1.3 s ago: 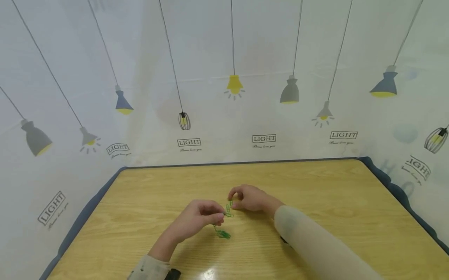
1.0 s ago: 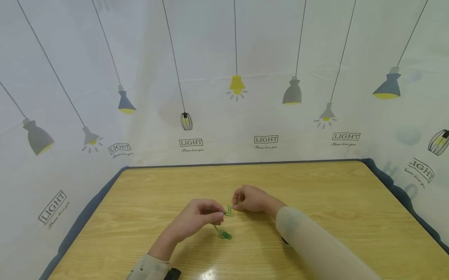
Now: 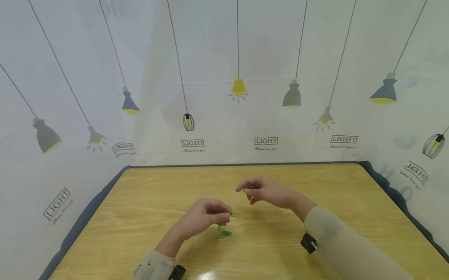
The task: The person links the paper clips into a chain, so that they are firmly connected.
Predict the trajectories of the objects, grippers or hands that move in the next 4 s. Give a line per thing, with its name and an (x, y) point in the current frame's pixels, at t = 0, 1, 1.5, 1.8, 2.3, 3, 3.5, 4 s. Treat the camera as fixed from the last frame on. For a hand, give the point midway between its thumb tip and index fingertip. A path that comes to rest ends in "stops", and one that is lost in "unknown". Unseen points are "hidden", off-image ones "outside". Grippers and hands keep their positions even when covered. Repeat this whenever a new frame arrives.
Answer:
green paper clip: (243, 191) (239, 201) (236, 210) (236, 212) (239, 212) (237, 211) stops
right hand: (240, 188) (242, 200) (239, 206) (238, 208) (243, 207) (239, 208) stops

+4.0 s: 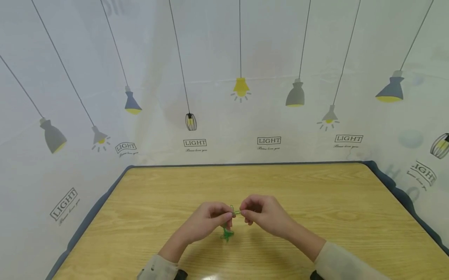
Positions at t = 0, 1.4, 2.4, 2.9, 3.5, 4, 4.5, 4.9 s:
green paper clip: (232, 208) (232, 208) (237, 210) (240, 195) (240, 204) (239, 208) (241, 210) (242, 212)
right hand: (241, 209) (233, 201) (238, 206) (240, 192) (240, 200) (240, 201) (241, 203) (243, 206)

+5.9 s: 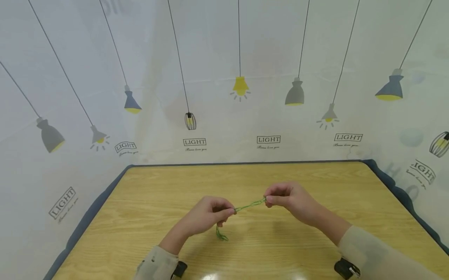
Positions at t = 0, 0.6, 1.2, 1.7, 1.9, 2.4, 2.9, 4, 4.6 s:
green paper clip chain: (230, 215) (249, 205) (259, 201) (259, 202) (260, 201) (258, 198) (262, 209) (254, 209) (257, 208)
green paper clip: (264, 200) (284, 193) (296, 194) (305, 196) (307, 196) (303, 197) (298, 195) (268, 185) (266, 184)
left hand: (235, 209) (232, 209) (222, 206) (213, 207) (212, 205) (206, 193) (223, 186) (254, 182) (258, 182)
right hand: (264, 195) (284, 190) (296, 190) (305, 192) (307, 192) (302, 194) (297, 192) (266, 179) (266, 177)

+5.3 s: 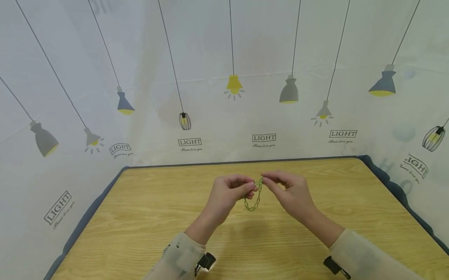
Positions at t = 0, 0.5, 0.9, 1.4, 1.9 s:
left hand: (254, 181) (255, 181) (253, 181) (248, 182) (244, 193)
right hand: (261, 177) (259, 179) (258, 184) (265, 191) (270, 196)

